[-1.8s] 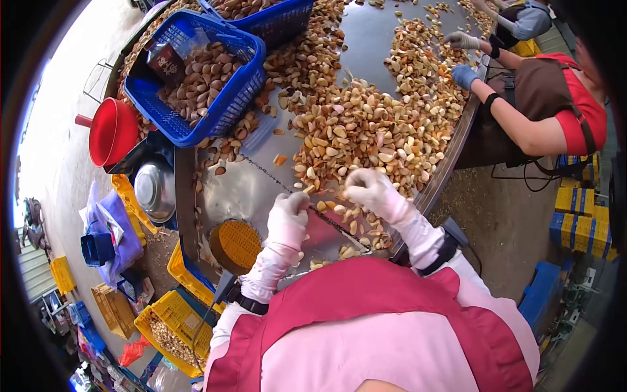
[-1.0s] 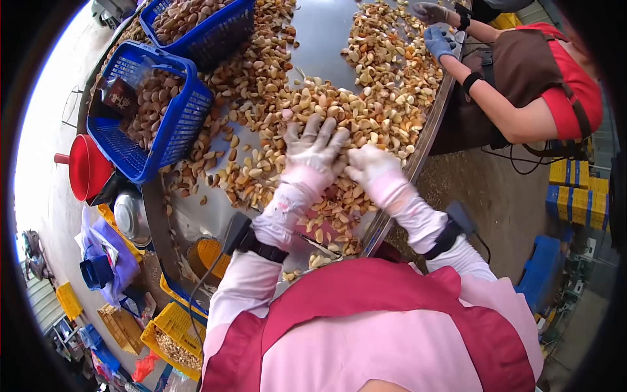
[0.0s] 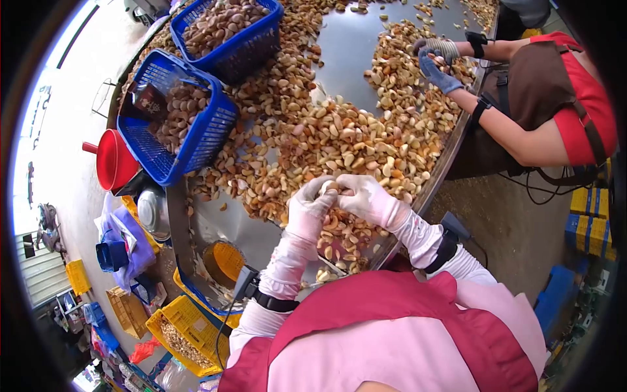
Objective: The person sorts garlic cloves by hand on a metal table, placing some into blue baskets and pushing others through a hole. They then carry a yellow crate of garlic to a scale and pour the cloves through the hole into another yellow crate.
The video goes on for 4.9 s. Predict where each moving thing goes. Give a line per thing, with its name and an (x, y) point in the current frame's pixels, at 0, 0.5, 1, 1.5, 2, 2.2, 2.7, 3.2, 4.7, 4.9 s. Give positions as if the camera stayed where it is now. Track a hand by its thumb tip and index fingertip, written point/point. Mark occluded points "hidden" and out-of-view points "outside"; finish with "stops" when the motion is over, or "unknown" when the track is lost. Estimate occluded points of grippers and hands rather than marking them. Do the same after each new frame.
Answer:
loose pile of garlic cloves: (313, 157) (313, 157) (313, 157) (313, 157) (313, 157) (313, 157) (313, 157) (313, 157) (285, 163) (289, 155)
first handful of garlic cloves: (333, 188) (311, 190) hidden hidden hidden hidden hidden hidden hidden hidden
left hand: (333, 190)/(328, 176) (302, 174)/(299, 167) (252, 199)/(244, 192) (265, 168)/(259, 155) (241, 152)/(241, 141) (247, 152)/(246, 146) (253, 167)/(251, 165) (235, 187)/(237, 173) (338, 226)/(339, 196) (296, 206)/(287, 185)
right hand: (334, 198)/(333, 191) (301, 194)/(291, 183) (243, 44)/(251, 40) (308, 145)/(299, 140) (300, 139)/(295, 136) (305, 152)/(301, 148) (299, 151)/(298, 154) (278, 189)/(275, 188) (252, 36)/(256, 30) (324, 161)/(324, 120)

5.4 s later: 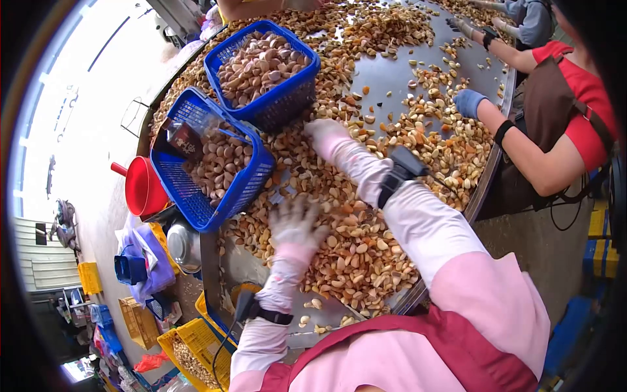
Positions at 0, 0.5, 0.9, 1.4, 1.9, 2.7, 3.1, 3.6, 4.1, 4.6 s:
loose pile of garlic cloves: (338, 216) (340, 200) (358, 205) (365, 212) (344, 207) (311, 203) stops
left hand: (327, 225)/(316, 203) (338, 247)/(323, 215) (353, 189)/(349, 169) (353, 203)/(354, 198) (338, 229)/(333, 219) (307, 229)/(300, 227) (304, 232)/(303, 232) (306, 231)/(300, 228) (274, 214)/(271, 207) (278, 241)/(275, 236)
right hand: (319, 136)/(308, 129) (354, 160)/(352, 136) (374, 177)/(369, 163) (388, 190)/(389, 187) (358, 221)/(356, 213) (334, 223)/(334, 214) (330, 231)/(328, 225) (332, 221)/(334, 216) (296, 94)/(280, 103) (295, 221)/(292, 216)

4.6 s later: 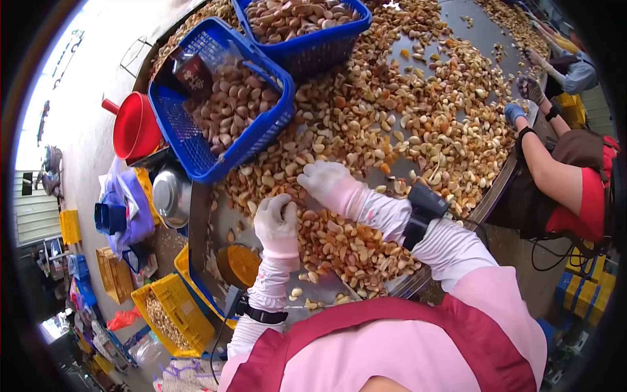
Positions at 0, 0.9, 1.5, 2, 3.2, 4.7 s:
left hand: (286, 203)/(284, 197) (287, 200)/(286, 193) (284, 210)/(282, 207) (266, 201)/(260, 196) (273, 216)/(275, 203) (296, 263)/(293, 251)
right hand: (307, 183)/(305, 177) (320, 205)/(316, 195) (291, 192)/(292, 188) (288, 191)/(291, 187) (338, 249)/(334, 246) (316, 246)/(312, 239)

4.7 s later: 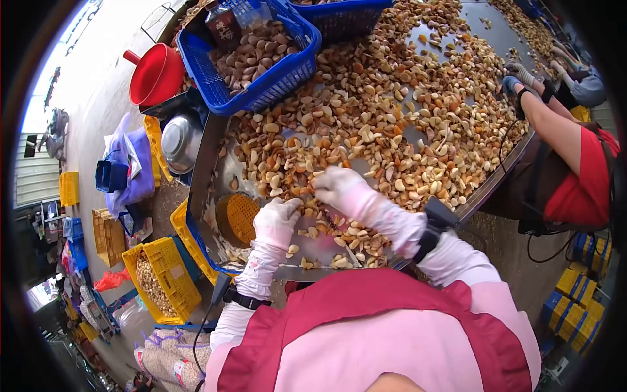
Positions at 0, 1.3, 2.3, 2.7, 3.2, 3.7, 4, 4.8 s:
loose pile of garlic cloves: (323, 147) (323, 147) (343, 145) (349, 141) (347, 126) (345, 130) (351, 137) (378, 136)
fourth handful of garlic cloves: hidden hidden hidden (387, 166) (365, 166) hidden hidden hidden
left hand: (297, 215)/(296, 203) (264, 168)/(266, 166) (358, 193)/(356, 171) (334, 159)/(333, 143) (348, 152)/(345, 137) (382, 256)/(397, 251) (389, 233)/(406, 210) (398, 167)/(403, 143)
right hand: (321, 197)/(318, 190) (349, 57)/(333, 60) (370, 184)/(369, 175) (378, 170)/(375, 167) (355, 152)/(348, 155) (348, 161)/(354, 166) (372, 160)/(373, 159) (402, 171)/(400, 171)

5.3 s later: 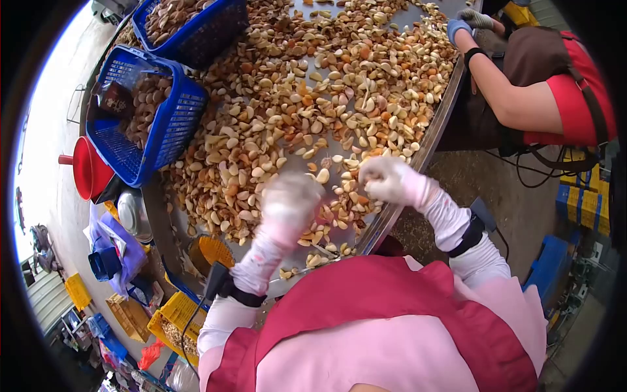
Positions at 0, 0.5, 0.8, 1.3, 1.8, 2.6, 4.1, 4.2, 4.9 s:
loose pile of garlic cloves: (284, 132) (284, 132) (284, 132) (284, 132) (284, 132) (284, 132) (237, 150) (224, 150) (227, 159)
left hand: (307, 195)/(309, 183) (340, 218)/(342, 214) (336, 212)/(329, 212) (313, 184)/(312, 177) (341, 226)/(339, 220) (268, 184)/(264, 173) (298, 187)/(288, 162) (267, 188)/(248, 163) (222, 180)/(219, 171)
right hand: (368, 190)/(365, 186) (379, 202)/(378, 200) (359, 200)/(359, 194) (355, 207)/(362, 201) (370, 201)/(376, 200) (309, 167)/(308, 180) outside/(184, 8) (194, 53)/(188, 53) (281, 207)/(264, 185)

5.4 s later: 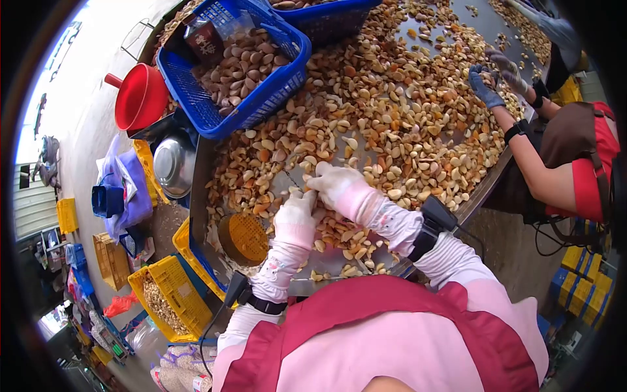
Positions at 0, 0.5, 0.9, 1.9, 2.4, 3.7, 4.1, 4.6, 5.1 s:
loose pile of garlic cloves: (313, 142) (313, 142) (313, 142) (313, 142) (313, 142) (313, 142) (323, 124) (335, 162) (317, 147)
left hand: (317, 209)/(310, 198) (280, 156)/(276, 148) (332, 174)/(323, 159) (325, 186)/(327, 178) (325, 206)/(324, 199) (263, 186)/(260, 180) (286, 143)/(272, 129) (273, 196)/(260, 176) (290, 147)/(289, 137)
right hand: (321, 197)/(312, 185) (305, 177)/(306, 174) (330, 173)/(324, 172) (346, 206)/(345, 198) (349, 206)/(351, 204) outside (352, 53)/(348, 43) (358, 223)/(351, 183) (331, 121)/(325, 115)

